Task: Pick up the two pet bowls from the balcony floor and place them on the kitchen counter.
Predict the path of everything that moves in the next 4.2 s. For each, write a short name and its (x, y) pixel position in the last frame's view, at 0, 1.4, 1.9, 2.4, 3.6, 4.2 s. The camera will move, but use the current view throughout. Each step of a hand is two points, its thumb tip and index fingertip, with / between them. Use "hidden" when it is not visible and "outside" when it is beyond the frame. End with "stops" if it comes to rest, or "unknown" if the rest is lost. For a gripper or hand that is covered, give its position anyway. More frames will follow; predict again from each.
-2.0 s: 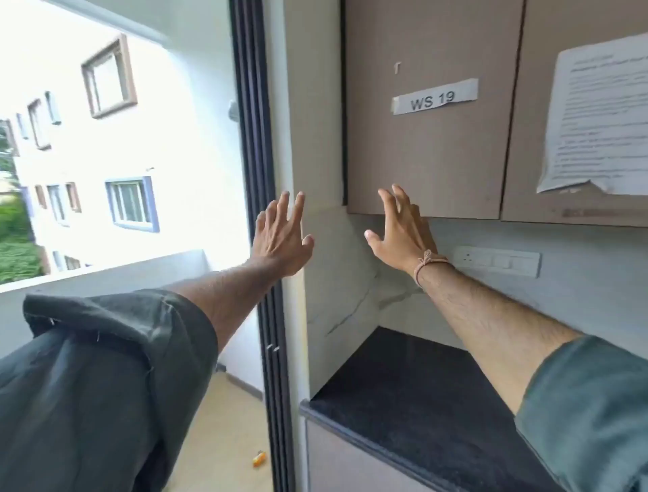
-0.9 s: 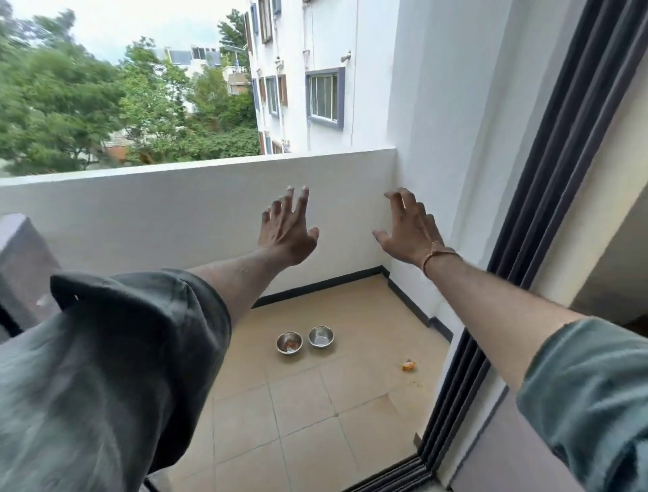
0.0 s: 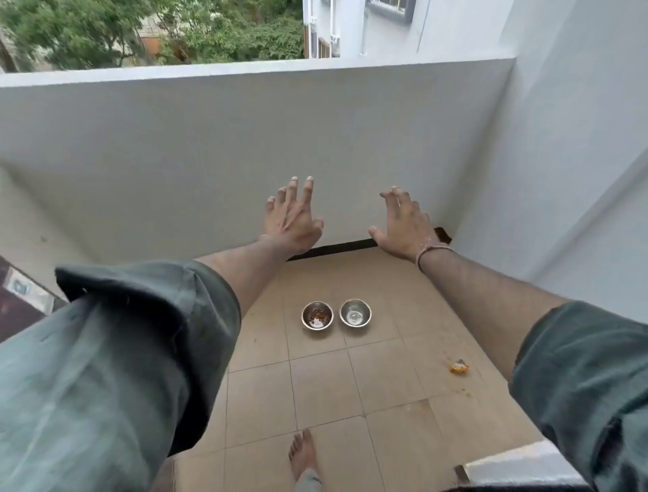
steel bowl with kibble: (317, 315) (317, 315) (317, 316) (320, 308) (344, 171) (390, 106)
steel water bowl: (355, 313) (355, 313) (354, 315) (352, 316) (385, 195) (430, 143)
left hand: (319, 216)/(307, 176) (316, 288)/(314, 277) (309, 309)/(300, 309) (309, 311)/(307, 310) (324, 177)/(326, 175) (363, 94)/(376, 100)
right hand: (371, 228)/(385, 196) (350, 287)/(353, 278) (358, 310)/(364, 300) (366, 313)/(367, 313) (404, 202)/(405, 203) (462, 155)/(462, 158)

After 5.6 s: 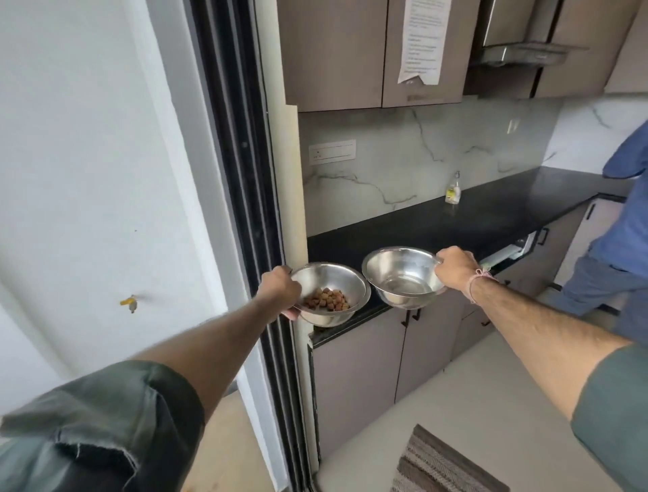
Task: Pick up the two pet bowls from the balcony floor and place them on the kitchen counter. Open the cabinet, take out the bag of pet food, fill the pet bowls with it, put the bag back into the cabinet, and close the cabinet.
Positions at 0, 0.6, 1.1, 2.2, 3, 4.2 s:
steel bowl with kibble: (328, 294) (368, 251) (361, 247) (356, 271) (353, 267) (353, 267)
steel water bowl: (404, 276) (430, 239) (419, 224) (398, 248) (401, 242) (401, 242)
cabinet door with instruction sheet: (427, 53) (427, 53) (427, 53) (427, 53) (427, 53) (435, 2)
left hand: (287, 287)/(290, 275) (347, 241)/(341, 233) (350, 237)/(345, 234) (351, 273)/(346, 270) (351, 237)/(333, 237) (397, 100)/(407, 102)
right hand: (443, 269)/(435, 272) (460, 239)/(454, 241) (440, 220)/(436, 220) (413, 246)/(413, 244) (403, 216)/(405, 212) (417, 99)/(413, 89)

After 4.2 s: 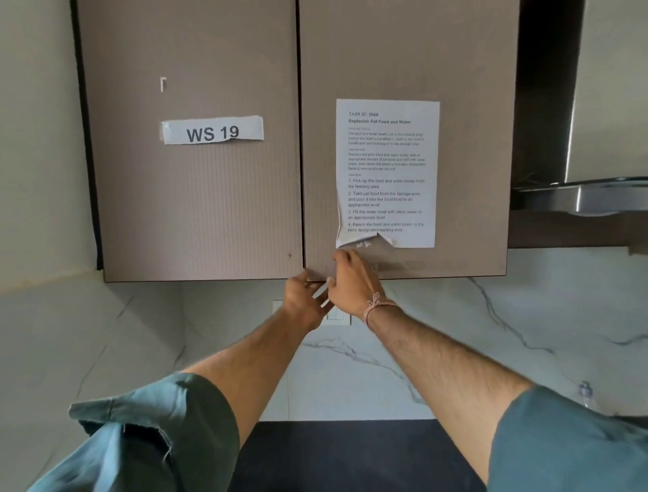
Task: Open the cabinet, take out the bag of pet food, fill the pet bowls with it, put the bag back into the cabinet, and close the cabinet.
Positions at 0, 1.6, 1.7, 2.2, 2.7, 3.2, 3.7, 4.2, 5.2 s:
cabinet door with instruction sheet: (407, 137) (602, 123) (600, 124) (585, 133) (532, 179) stops
cabinet door labelled WS 19: (192, 137) (192, 137) (192, 137) (192, 137) (192, 137) (198, 165) (194, 152) (131, 118) outside
left hand: (308, 274)/(326, 278) outside outside/(645, 302) outside (374, 300)/(372, 306) (256, 277)/(264, 275) (239, 284)/(249, 288) (170, 302)/(182, 301) unknown
right hand: (337, 276)/(340, 258) outside outside outside (410, 293)/(401, 249) (303, 268)/(303, 235) (277, 264)/(269, 228) (170, 287)/(197, 202) outside

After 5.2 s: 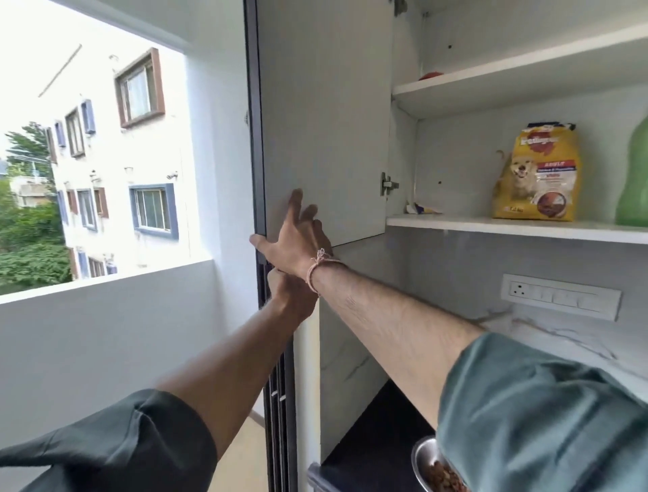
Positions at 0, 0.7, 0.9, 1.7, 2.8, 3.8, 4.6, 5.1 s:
cabinet door labelled WS 19: (324, 122) (336, 233) stops
yellow Pedigree pet food bag: (539, 174) (539, 174) (539, 174) (538, 174) (522, 237) (446, 345) (450, 339) (430, 343)
right hand: (254, 236)/(300, 187) (442, 199)/(457, 184) (532, 186)/(548, 179) (541, 215)/(572, 201) (531, 300)/(541, 268) (484, 389)/(488, 363) (465, 381)/(451, 361) (435, 379)/(457, 368)

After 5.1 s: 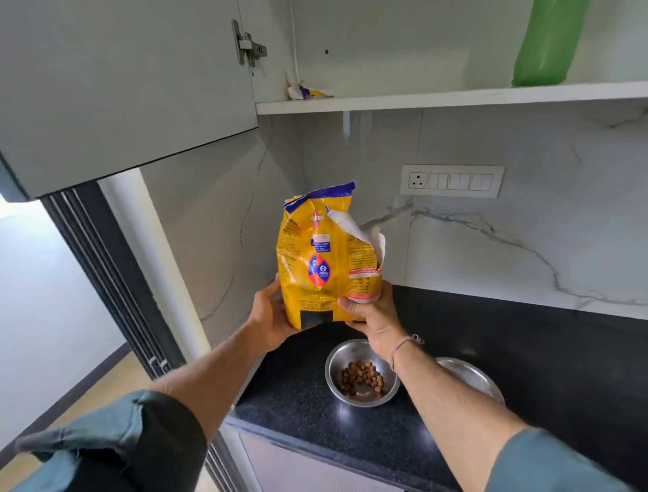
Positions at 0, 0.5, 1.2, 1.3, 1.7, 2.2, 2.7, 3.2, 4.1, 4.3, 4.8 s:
yellow Pedigree pet food bag: (327, 260) (308, 287) (300, 318) (300, 318) (299, 311) (310, 318) (315, 323) (316, 327) (317, 326) stops
left hand: (281, 276)/(305, 287) (261, 286)/(289, 299) (250, 316)/(278, 321) (246, 320)/(278, 322) (255, 322)/(277, 314) (265, 314)/(280, 313) (270, 310)/(284, 312) stops
right hand: (333, 300)/(358, 279) (310, 350)/(337, 317) (285, 369)/(301, 346) (285, 369)/(297, 346) (291, 351)/(304, 336) (299, 350)/(315, 334) (312, 353)/(322, 338) (311, 357)/(323, 339) (300, 365)/(312, 342) (302, 363)/(313, 343) (295, 361)/(309, 340)

